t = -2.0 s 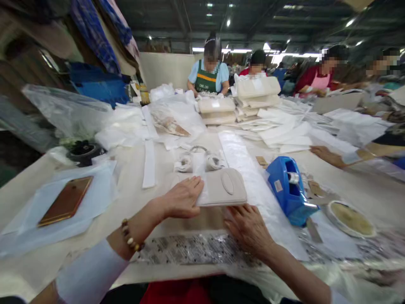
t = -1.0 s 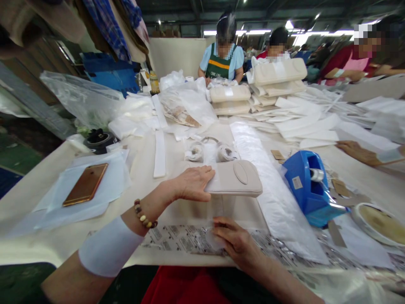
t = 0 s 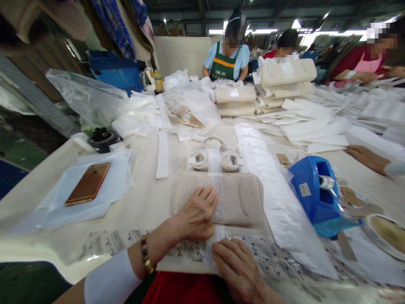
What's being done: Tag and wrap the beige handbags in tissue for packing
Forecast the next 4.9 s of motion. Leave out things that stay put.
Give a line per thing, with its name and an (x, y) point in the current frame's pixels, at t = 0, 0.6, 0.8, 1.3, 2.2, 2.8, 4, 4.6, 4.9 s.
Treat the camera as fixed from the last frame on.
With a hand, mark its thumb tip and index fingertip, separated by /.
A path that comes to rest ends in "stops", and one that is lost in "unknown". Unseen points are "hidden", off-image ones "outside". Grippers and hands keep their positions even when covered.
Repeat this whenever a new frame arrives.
white tissue band: (215, 232) (214, 232) (215, 232) (217, 231) (213, 189) (217, 189) (218, 188) (218, 189) (214, 188)
piece of clear tape: hidden hidden hidden hidden hidden hidden (349, 233) (297, 227) (214, 182)
left hand: (214, 223)/(218, 198) (220, 222)/(222, 195) (220, 220)/(221, 195) (221, 215)/(220, 194) (211, 208)/(218, 207) (216, 208)/(219, 199) stops
right hand: (226, 267)/(211, 259) (224, 262)/(212, 257) (224, 262)/(211, 261) (230, 249)/(215, 254) (215, 186)/(217, 194) (290, 185)/(295, 176) (344, 236)/(339, 240) (310, 238)/(303, 253) (227, 184)/(224, 193)

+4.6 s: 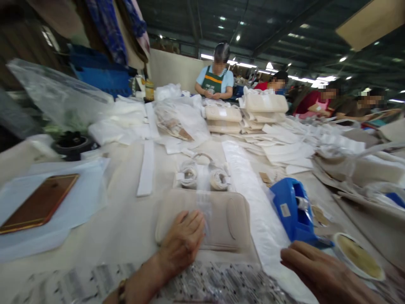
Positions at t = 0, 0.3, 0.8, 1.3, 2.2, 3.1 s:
white tissue band: (204, 209) (195, 208) (190, 205) (204, 206) stops
piece of clear tape: (280, 252) (201, 202) (195, 194) (202, 200) hidden hidden
piece of clear tape: hidden hidden hidden hidden (325, 238) (278, 257)
right hand: (291, 263)/(286, 281) (214, 205)/(211, 215) (202, 196)/(196, 183) (213, 245)/(192, 233) (331, 237)/(324, 240) (282, 262)/(280, 272)

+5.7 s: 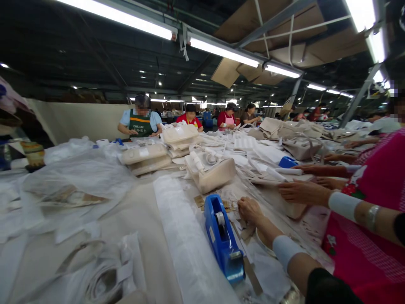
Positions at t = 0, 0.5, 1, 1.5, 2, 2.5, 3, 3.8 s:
brown hang tag with string: (242, 220) (249, 198) outside outside outside outside outside outside
right hand: (235, 203)/(235, 200) (251, 176)/(248, 178) (154, 263)/(162, 250) outside outside outside (108, 295)/outside (168, 255)/(166, 264)

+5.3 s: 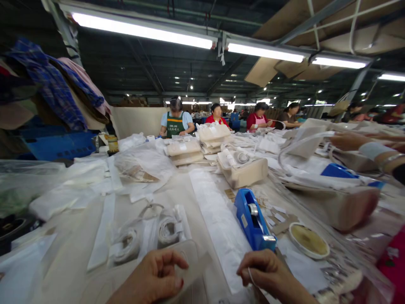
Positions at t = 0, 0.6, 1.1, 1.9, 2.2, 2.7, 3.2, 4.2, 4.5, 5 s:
brown hang tag with string: (259, 296) outside outside (199, 298) (198, 293) (200, 294) (194, 288) (201, 298) (197, 289) (202, 286)
grey cardboard strip: (193, 274) (231, 219) stops
left hand: (190, 290)/(186, 277) (237, 226)/(236, 221) (238, 276)/(242, 260) (181, 272)/(188, 276) (183, 276)/(191, 278) (191, 283)/(196, 258) (187, 260)/(192, 262) (180, 261)/(190, 264) (180, 255)/(192, 252) (191, 261)/(198, 264)
right hand: (240, 276)/(236, 281) (258, 282)/(252, 292) (261, 228)/(246, 242) (219, 251)/(204, 249) (215, 257)/(206, 266) (211, 264)/(198, 259) (207, 273)/(195, 259) (206, 280)/(201, 282) (202, 288)/(191, 262) (205, 283)/(196, 259)

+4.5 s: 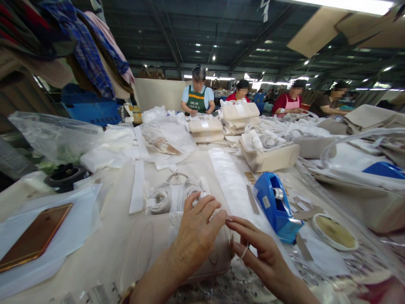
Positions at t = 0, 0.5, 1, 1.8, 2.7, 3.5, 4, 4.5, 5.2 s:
brown hang tag with string: (232, 245) (232, 243) (230, 240) (226, 234) (219, 223) (218, 219) (228, 219) (229, 217) (227, 223)
left hand: (216, 216)/(225, 216) (222, 223)/(227, 227) (217, 213)/(221, 219) (228, 208)/(228, 212) (220, 197)/(222, 202) (226, 182)/(223, 186) (230, 178)/(227, 183) (236, 176)/(231, 182) (227, 174)/(222, 180)
right hand: (235, 245)/(225, 223) (238, 242)/(226, 222) (252, 236)/(232, 217) (241, 229)/(233, 214) (240, 215)/(235, 211) (237, 219)/(232, 218) (239, 221)/(235, 217) (233, 226)/(230, 230) (228, 226)/(226, 233)

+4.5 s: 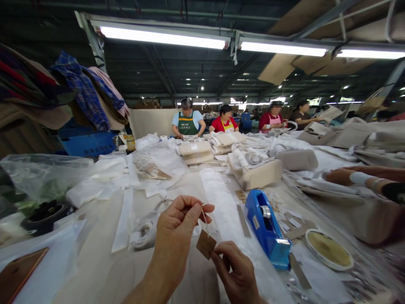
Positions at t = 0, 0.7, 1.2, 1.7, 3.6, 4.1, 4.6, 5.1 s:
brown hang tag with string: (206, 245) (204, 252) (213, 276) (197, 248) (176, 206) hidden hidden hidden
left hand: (204, 202)/(202, 208) (196, 202)/(194, 207) (213, 245)/(218, 253) (188, 241)/(194, 248) (174, 195)/(176, 198) unknown

